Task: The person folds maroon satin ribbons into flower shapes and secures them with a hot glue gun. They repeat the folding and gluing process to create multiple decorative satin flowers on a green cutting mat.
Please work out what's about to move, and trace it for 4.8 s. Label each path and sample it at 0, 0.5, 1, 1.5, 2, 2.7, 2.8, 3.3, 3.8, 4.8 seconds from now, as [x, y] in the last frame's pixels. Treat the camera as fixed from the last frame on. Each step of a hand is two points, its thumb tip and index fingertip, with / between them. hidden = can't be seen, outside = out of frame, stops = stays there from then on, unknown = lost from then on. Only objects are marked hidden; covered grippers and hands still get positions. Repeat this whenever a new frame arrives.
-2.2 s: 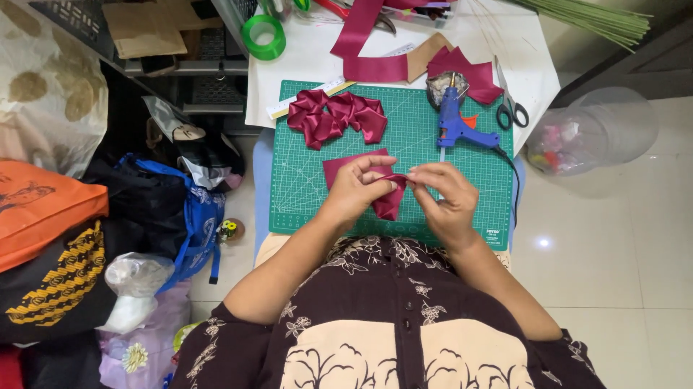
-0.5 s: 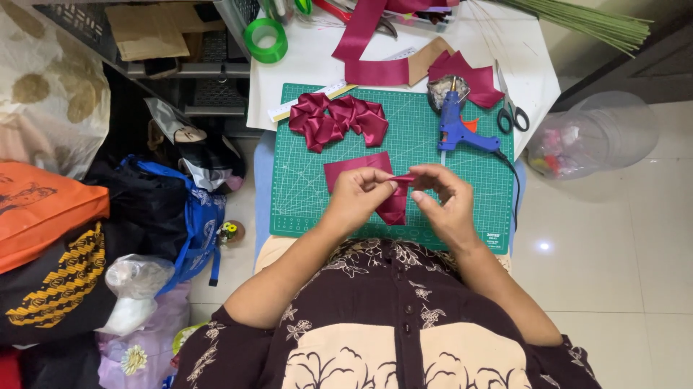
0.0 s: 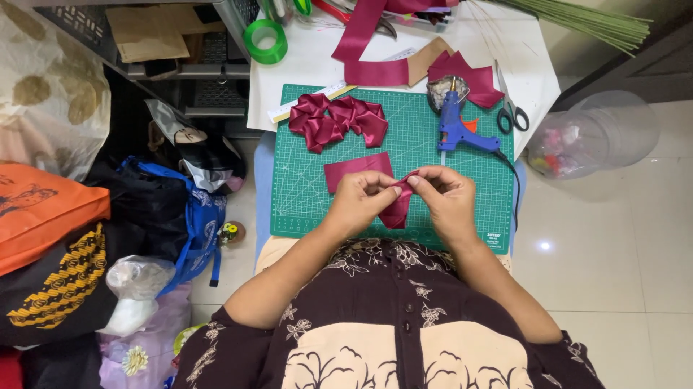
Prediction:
folded maroon satin petal: [396, 203] [394, 207] [393, 205] [391, 203] [382, 196] [381, 183] [381, 182] [385, 176] [394, 161] [403, 121]
left hand: [398, 190]/[402, 183] [395, 189]/[401, 183] [395, 187]/[400, 181] [392, 184]/[396, 177] [388, 185]/[384, 162] [397, 185]/[383, 149] [397, 185]/[383, 148] [400, 182]/[392, 144] [402, 171]/[397, 118] [417, 135]/[379, 94]
right hand: [407, 177]/[411, 174] [408, 189]/[407, 190] [407, 189]/[406, 191] [409, 187]/[400, 189] [405, 189]/[392, 185] [417, 186]/[395, 175] [416, 185]/[396, 175] [418, 182]/[404, 168] [408, 173]/[419, 133] [420, 132]/[458, 107]

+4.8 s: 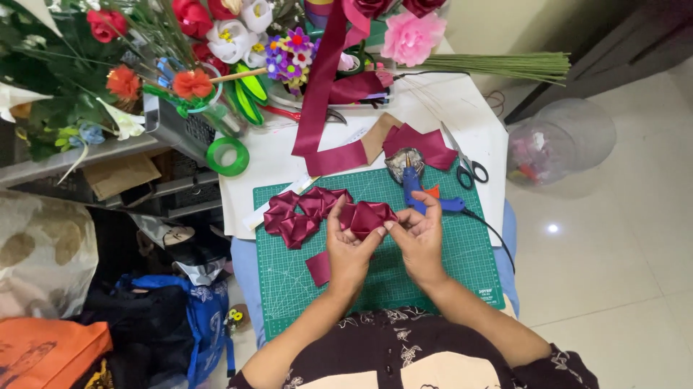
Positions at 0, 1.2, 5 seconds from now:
folded maroon satin petal: [367, 217] [285, 206] hidden
left hand: [383, 231]/[339, 196] [316, 212]/[298, 186] unknown
right hand: [385, 223]/[414, 193] [427, 211]/[423, 222] unknown

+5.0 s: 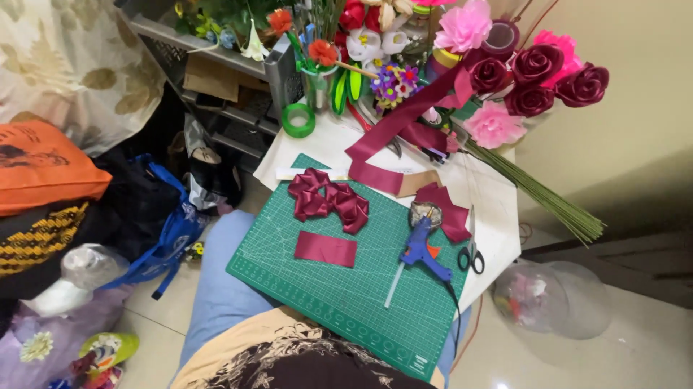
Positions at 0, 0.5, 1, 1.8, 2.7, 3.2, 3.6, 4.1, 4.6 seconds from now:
maroon satin ribbon strip: [326, 250] [326, 250] [326, 250] [326, 250] [326, 250] [331, 252] [349, 259] [342, 247] [348, 216]
blue hot glue gun: [419, 246] [419, 246] [419, 246] [419, 246] [419, 246] [419, 246] [419, 246] [422, 251] [422, 277]
green cutting mat: [355, 270] [355, 270] [355, 270] [362, 265] [362, 256] stops

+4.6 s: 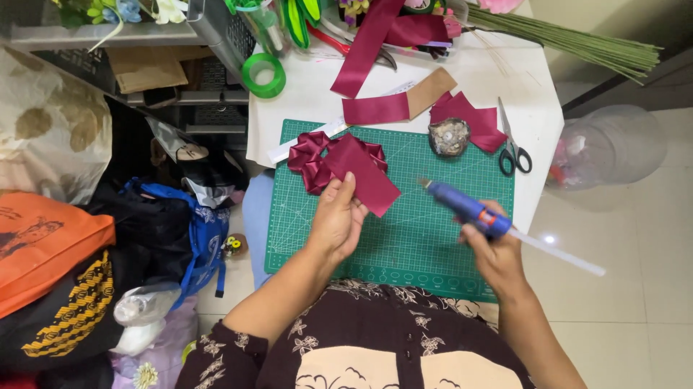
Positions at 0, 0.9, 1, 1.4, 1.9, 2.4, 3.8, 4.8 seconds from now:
maroon satin ribbon strip: [363, 175] [363, 168] [363, 168] [364, 167] [363, 168] [361, 169] [410, 216] [373, 187]
blue hot glue gun: [468, 209] [443, 231] [443, 232] [441, 232] [438, 231] [436, 230] [458, 214] [453, 163]
left hand: [351, 175]/[358, 173] [350, 173]/[357, 154] [350, 172]/[357, 153] [349, 172]/[357, 153] [346, 170]/[355, 152] [346, 175]/[354, 163] [401, 211]/[409, 181] [363, 183]/[370, 172]
right hand: [460, 225]/[461, 215] [438, 245]/[437, 253] [437, 245]/[436, 256] [437, 246]/[440, 257] [440, 245]/[443, 254] [439, 249]/[447, 253] [456, 230]/[464, 235] [463, 175]/[469, 155]

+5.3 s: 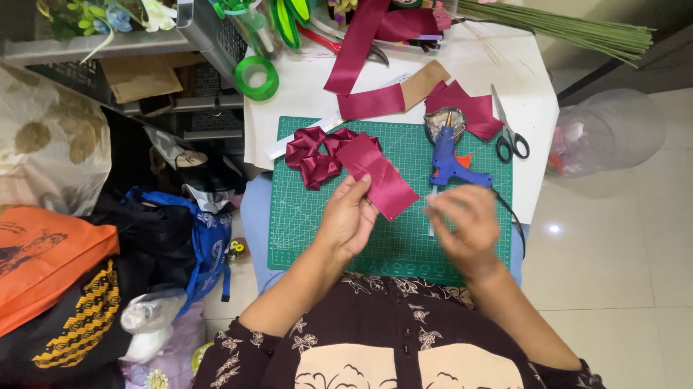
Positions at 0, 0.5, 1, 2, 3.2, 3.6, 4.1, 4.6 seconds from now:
maroon satin ribbon strip: [378, 177] [375, 170] [372, 169] [364, 173] [378, 176] [385, 171] [391, 182] [397, 205]
left hand: [368, 176]/[372, 163] [374, 180]/[380, 165] [390, 189]/[381, 167] [389, 188]/[372, 167] [402, 199]/[376, 166] [395, 195]/[367, 158] [390, 210]/[380, 167] [389, 228]/[394, 186]
right hand: [432, 203]/[432, 193] [406, 200]/[408, 202] [399, 193]/[408, 199] [394, 202]/[400, 200] [401, 190]/[404, 191] [401, 192]/[404, 192] [450, 172]/[448, 177] [416, 187]/[414, 164]

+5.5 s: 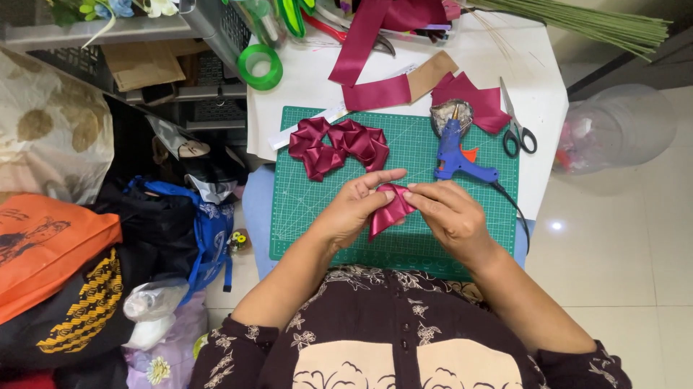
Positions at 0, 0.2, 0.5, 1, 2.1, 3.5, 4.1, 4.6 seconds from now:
maroon satin ribbon strip: [390, 209] [390, 209] [388, 209] [386, 211] [398, 187] [385, 183] [393, 186] [380, 176]
left hand: [393, 197]/[403, 171] [393, 197]/[403, 172] [393, 198]/[404, 171] [397, 197]/[399, 168] [392, 181]/[374, 146] [387, 179]/[359, 155] [398, 202]/[373, 160] [384, 191]/[359, 155]
right hand: [414, 199]/[403, 196] [414, 201]/[403, 198] [413, 203]/[403, 198] [413, 211]/[398, 200] [399, 197]/[420, 161] [394, 216]/[387, 213] [400, 216]/[397, 211] [459, 174]/[468, 147]

